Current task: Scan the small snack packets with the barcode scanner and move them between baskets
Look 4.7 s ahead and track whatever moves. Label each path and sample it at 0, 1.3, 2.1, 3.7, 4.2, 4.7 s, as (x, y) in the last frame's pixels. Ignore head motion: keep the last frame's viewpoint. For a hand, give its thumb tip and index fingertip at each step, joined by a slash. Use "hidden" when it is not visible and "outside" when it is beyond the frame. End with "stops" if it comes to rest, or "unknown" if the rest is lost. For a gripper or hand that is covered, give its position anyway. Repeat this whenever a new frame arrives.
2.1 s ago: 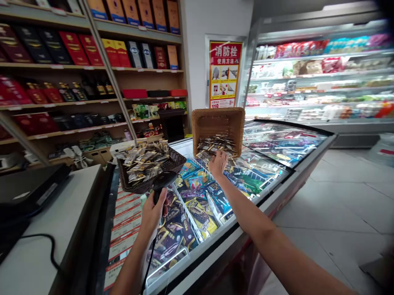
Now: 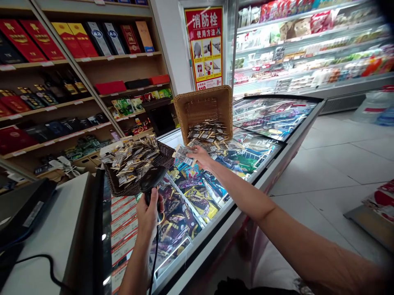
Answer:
black handheld barcode scanner: (151, 181) (170, 185) (159, 181) (126, 189) (130, 186) (166, 183)
small clear and gold snack packet: (185, 156) (191, 162) (214, 139) hidden hidden hidden
small clear and gold snack packet: hidden hidden hidden hidden (158, 152) (183, 161)
left hand: (156, 188)/(158, 196) (173, 193)/(170, 205) (163, 189)/(163, 200) (133, 190)/(139, 199) (138, 188)/(143, 196) (168, 191)/(168, 201)
right hand: (185, 155)/(188, 150) (186, 150)/(191, 150) (215, 139)/(219, 135) (123, 166)/(133, 162) (161, 147)/(163, 147) (186, 152)/(187, 154)

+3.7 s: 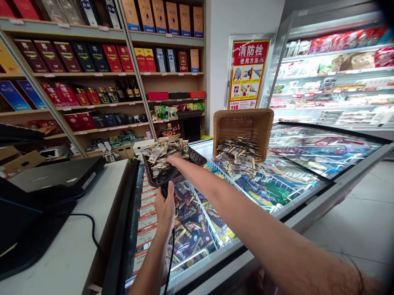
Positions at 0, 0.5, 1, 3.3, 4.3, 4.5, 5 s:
black handheld barcode scanner: (165, 179) (170, 177) (199, 184) (184, 180) (171, 177) (176, 176) (189, 179)
small clear and gold snack packet: hidden (192, 154) (213, 168) hidden hidden hidden hidden
small clear and gold snack packet: hidden hidden hidden hidden (175, 158) (191, 154) (217, 164)
left hand: (171, 180)/(172, 191) (178, 180)/(176, 189) (201, 191)/(196, 201) (190, 185)/(187, 196) (177, 180)/(176, 191) (182, 182)/(179, 192) (194, 185)/(189, 195)
right hand: (159, 159)/(167, 158) (196, 150)/(197, 150) (218, 160)/(218, 163) unknown

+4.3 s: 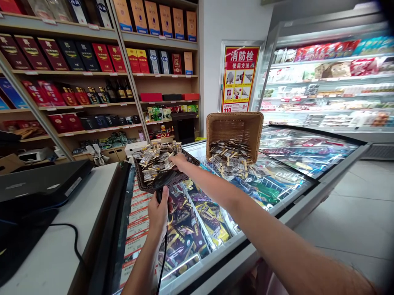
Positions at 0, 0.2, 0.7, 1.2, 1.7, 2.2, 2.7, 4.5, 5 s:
black handheld barcode scanner: (162, 182) (167, 181) (181, 183) (192, 186) (198, 190) (200, 191) (200, 191) (185, 187) (172, 183)
small clear and gold snack packet: (168, 161) (184, 157) (210, 167) (213, 169) (213, 168) (214, 169) (215, 170) hidden hidden
left hand: (168, 185)/(168, 196) (173, 186)/(171, 197) (186, 190)/(181, 200) (194, 196)/(189, 206) (201, 199)/(195, 211) (202, 200)/(196, 212) (204, 202)/(197, 212) (188, 193)/(186, 208) (179, 188)/(178, 198)
right hand: (167, 160)/(169, 158) (185, 157)/(187, 154) (213, 161)/(215, 162) (214, 161)/(218, 166) (215, 158)/(212, 160) (215, 158)/(215, 163) (216, 159)/(220, 166) unknown

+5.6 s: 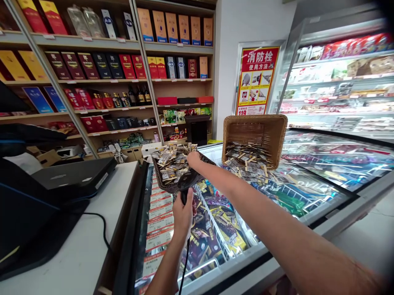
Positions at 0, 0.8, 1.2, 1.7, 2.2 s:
black handheld barcode scanner: (186, 183) (200, 183) (203, 182) (203, 182) (206, 183)
small clear and gold snack packet: hidden (221, 160) (219, 169) (231, 169) (224, 172)
left hand: (192, 187)/(192, 197) (205, 189)/(201, 199) (209, 189)/(203, 197) (211, 190)/(204, 198) (212, 191)/(207, 201)
right hand: (191, 161)/(190, 160) (228, 159)/(230, 164) (228, 162)/(229, 168) (233, 159)/(231, 166) (230, 164)/(235, 160)

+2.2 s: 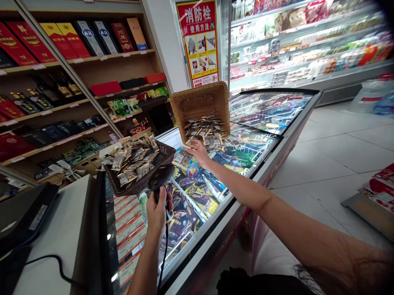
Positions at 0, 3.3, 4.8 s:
small clear and gold snack packet: (183, 158) hidden (192, 140)

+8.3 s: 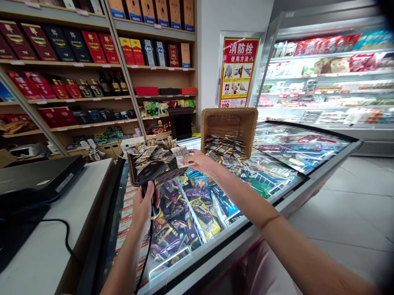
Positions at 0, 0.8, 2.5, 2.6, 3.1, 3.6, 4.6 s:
black handheld barcode scanner: (150, 174) (175, 181) (112, 178) (113, 178) (156, 176) (169, 178) (177, 183)
small clear and gold snack packet: (182, 156) (199, 163) hidden hidden hidden hidden hidden
small clear and gold snack packet: hidden hidden hidden (148, 154) (189, 160) (192, 163) (198, 167)
left hand: (154, 180)/(154, 188) (176, 191)/(171, 206) (119, 182)/(124, 193) (122, 181)/(125, 194) (160, 182)/(158, 191) (172, 186)/(169, 197) (179, 193)/(170, 207)
right hand: (178, 158)/(183, 152) (202, 155)/(202, 158) (147, 153)/(149, 150) (150, 153)/(151, 150) (191, 160)/(197, 151) unknown

